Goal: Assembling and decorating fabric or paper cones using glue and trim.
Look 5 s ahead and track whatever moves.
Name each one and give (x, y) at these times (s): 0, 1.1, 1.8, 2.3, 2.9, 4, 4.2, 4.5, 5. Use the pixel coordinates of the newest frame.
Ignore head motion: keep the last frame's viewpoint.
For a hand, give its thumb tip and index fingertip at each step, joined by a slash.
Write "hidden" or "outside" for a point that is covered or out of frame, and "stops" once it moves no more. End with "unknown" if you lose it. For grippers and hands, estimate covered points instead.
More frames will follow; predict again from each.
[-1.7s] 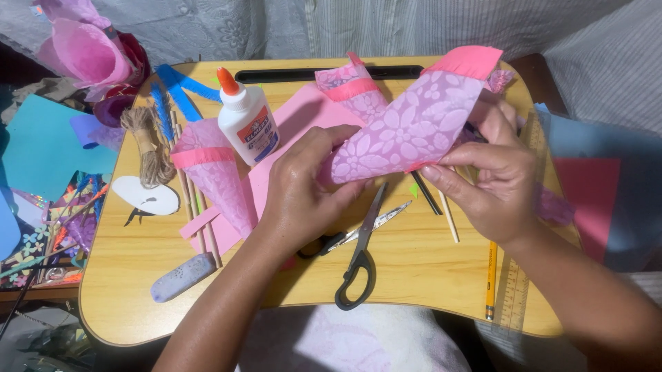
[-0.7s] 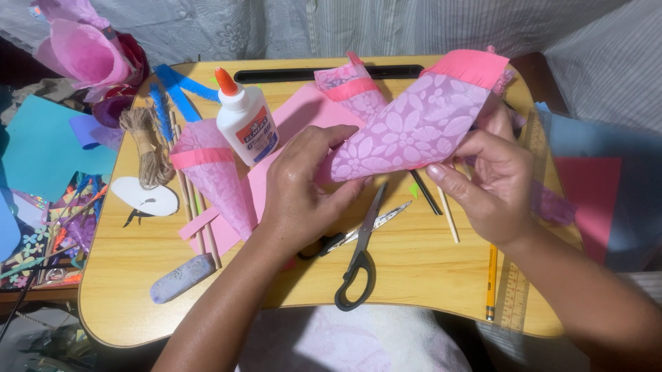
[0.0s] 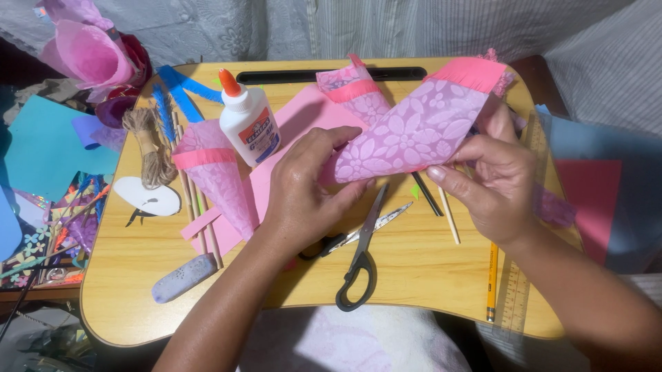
pink floral cone with fringed rim and short band: (417, 128) (420, 127) (421, 132) (406, 125) (359, 123) (393, 125) (396, 132) (397, 134) (394, 129)
left hand: (369, 179)/(358, 135) (363, 172)/(355, 134) (404, 173)/(428, 163) (365, 184)/(397, 134) (333, 175)/(339, 102) (348, 188)/(352, 108) (349, 187)/(357, 114) (337, 177)/(363, 121) (371, 167)/(404, 147)
right hand: (432, 166)/(439, 163) (435, 163)/(439, 153) (435, 159)/(441, 159) (467, 157)/(453, 131) (493, 127)/(474, 148) (493, 134)/(492, 141) (444, 164)/(471, 167) (458, 170)/(429, 168) (427, 183)/(417, 161)

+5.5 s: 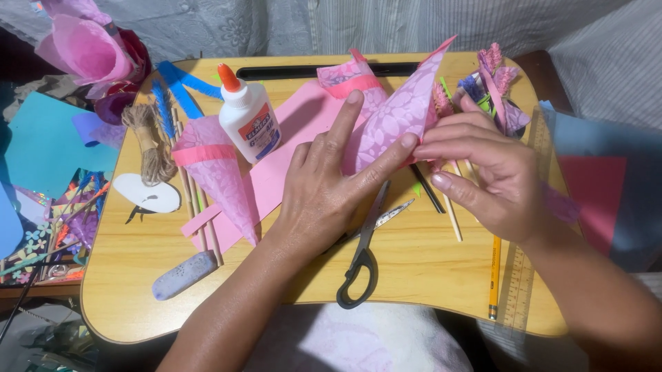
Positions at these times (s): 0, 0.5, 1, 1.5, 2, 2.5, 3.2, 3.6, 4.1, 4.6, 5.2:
pink floral cone with fringed rim and short band: (398, 122) (369, 99) (351, 103) (309, 104) (308, 125) stops
pink floral cone with one fringe band: (215, 170) (215, 170) (215, 170) (215, 170) (215, 170) (215, 174) (215, 230) (332, 204) (367, 164) (378, 194) (378, 194)
left hand: (365, 157)/(407, 138) (356, 170)/(339, 104) (350, 161)/(335, 116) (337, 136)/(282, 100) (339, 203)/(299, 146) (206, 116)/(182, 113) (186, 208)/(183, 211) (319, 172)/(319, 174) (357, 132)/(367, 121) (291, 185)/(277, 200) (276, 204)/(275, 202)
right hand: (432, 177)/(418, 154) (492, 120)/(471, 118) (486, 101)/(479, 109) (492, 86)/(480, 97) (486, 99)/(489, 113) (460, 111)/(455, 123) (446, 126)/(447, 139) (440, 125)/(443, 131) (460, 114)/(448, 148) (436, 124)/(438, 126) (440, 128)/(443, 141)

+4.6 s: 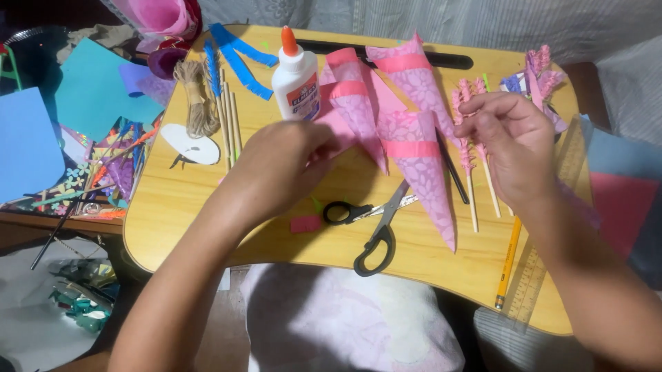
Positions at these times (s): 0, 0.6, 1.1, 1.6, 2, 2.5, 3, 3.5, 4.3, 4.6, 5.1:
pink floral cone with fringed rim and short band: (353, 101) (353, 101) (353, 101) (353, 101) (353, 101) (344, 97) (418, 24) (440, 107) (432, 156) (434, 155) (433, 148)
small pink fringed paper scrap: (305, 224) (305, 224) (305, 224) (305, 224) (305, 224) (305, 224) (305, 224) (313, 214) (314, 218) (310, 178) (389, 114)
left hand: (333, 154)/(318, 166) (313, 172)/(312, 169) (339, 164)/(349, 138) (301, 209)/(310, 190) (333, 180)/(338, 161) (299, 207)/(304, 181) (313, 224)/(311, 206) (305, 220)/(306, 210) (303, 225)/(306, 218) (299, 191)/(303, 182) (378, 117)/(384, 92)
right hand: (480, 116)/(481, 119) (482, 121)/(483, 134) (487, 110)/(470, 146) (429, 134)/(443, 93) (370, 119)/(379, 75) (334, 132)/(355, 43) (407, 69)/(406, 32) (428, 154)/(415, 94) (434, 189)/(409, 164) (431, 194)/(407, 166) (431, 192)/(414, 156)

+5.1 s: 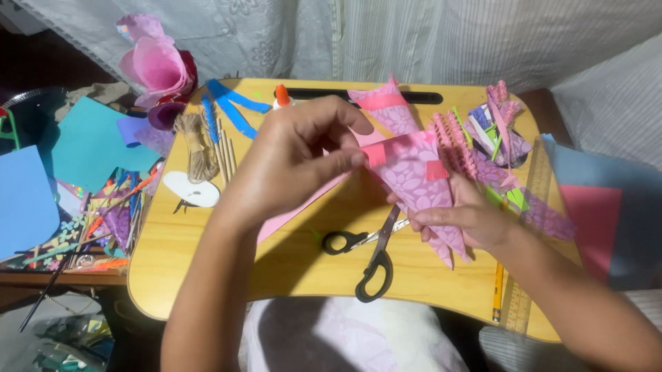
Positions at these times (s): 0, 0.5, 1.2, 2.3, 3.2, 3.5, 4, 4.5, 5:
pink floral cone with fringed rim and short band: (416, 178) (425, 182) (472, 143) (488, 126) (502, 110) (529, 99) (511, 104) (491, 112) (482, 115)
pink floral cone with two fringe bands: (389, 107) (389, 107) (389, 107) (389, 107) (411, 121) (427, 93) (428, 120) (413, 122) (411, 121)
small pink fringed paper scrap: (373, 155) (389, 174) (340, 214) (344, 204) stops
left hand: (365, 158)/(367, 138) (377, 174)/(378, 177) (329, 208)/(335, 215) (377, 157)/(373, 134) (384, 115)/(385, 110) (398, 107)/(399, 100) (394, 151)/(401, 136) (380, 153)/(388, 142) (386, 154)/(392, 147)
right hand: (419, 217)/(400, 186) (415, 228)/(417, 178) (466, 176)/(451, 144) (463, 155)/(472, 119) (470, 143)/(477, 122) (487, 132)/(492, 122) (452, 155)/(475, 114) (436, 164)/(452, 129) (414, 176)/(442, 127)

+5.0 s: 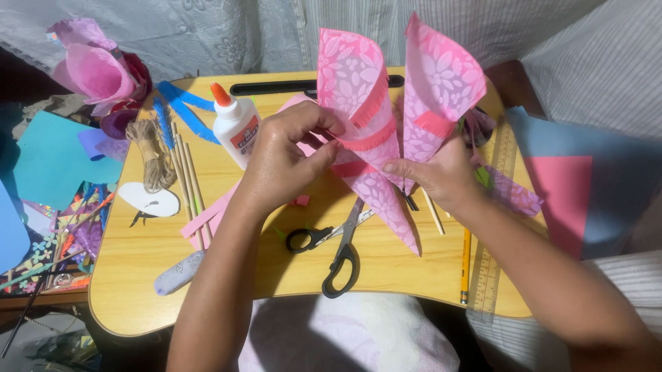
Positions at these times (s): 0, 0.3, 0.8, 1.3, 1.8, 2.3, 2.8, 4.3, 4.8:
pink floral cone with fringed rim and short band: (437, 95) (430, 98) (429, 104) (438, 98) (469, 102) (473, 99) (467, 123) (492, 76) (472, 80)
pink floral cone with one fringe band: (376, 193) (376, 193) (376, 193) (376, 193) (376, 193) (376, 193) (376, 193) (358, 165) (327, 108)
pink floral cone with two fringe bands: (359, 109) (360, 110) (363, 109) (370, 103) (392, 102) (392, 100) (391, 86) (423, 73) (400, 80)
left hand: (335, 146)/(340, 138) (337, 147)/(340, 139) (339, 148)/(342, 141) (344, 145)/(342, 86) (325, 137)/(305, 67) (313, 129)/(303, 75) (313, 124)/(303, 79) (346, 179)/(348, 167) (325, 148)/(326, 143)
right hand: (374, 165)/(399, 111) (374, 175)/(391, 124) (379, 181)/(394, 130) (383, 176)/(396, 136) (400, 182)/(412, 128) (399, 176)/(407, 139) (420, 139)/(456, 108) (418, 132)/(443, 84) (404, 148)/(417, 113)

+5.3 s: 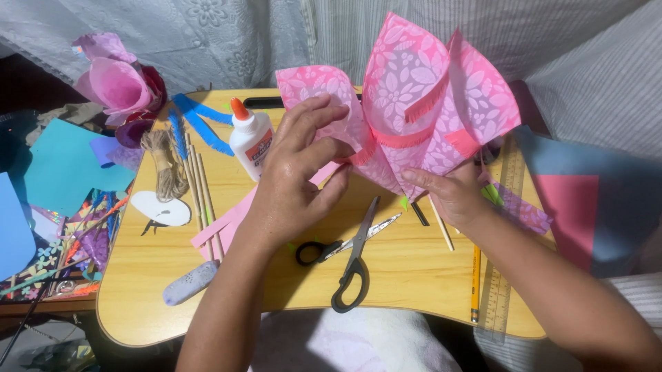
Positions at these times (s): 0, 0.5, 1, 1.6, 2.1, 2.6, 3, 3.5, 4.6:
pink floral cone with fringed rim and short band: (469, 114) (464, 115) (454, 113) (440, 115) (439, 117) (458, 109) (465, 99) (417, 116) (408, 136)
pink floral cone with one fringe band: (346, 129) (344, 130) (343, 140) (342, 143) (341, 144) (338, 134) (341, 146) (345, 187) (340, 189)
pink floral cone with two fringe bands: (405, 109) (401, 110) (392, 113) (385, 118) (384, 120) (398, 107) (408, 100) (365, 125) (362, 150)
left hand: (343, 162)/(349, 158) (342, 160)/(346, 154) (343, 158)/(343, 145) (337, 156)/(340, 138) (337, 157)/(341, 139) (336, 158)/(338, 144) (323, 169)/(328, 158) (322, 171)/(329, 145) (305, 217)/(306, 206)
right hand: (404, 176)/(422, 131) (403, 176)/(418, 132) (397, 178)/(415, 132) (394, 176)/(408, 142) (392, 178)/(405, 141) (401, 168)/(417, 137) (408, 162)/(425, 132) (390, 166)/(407, 136) (396, 193)/(389, 179)

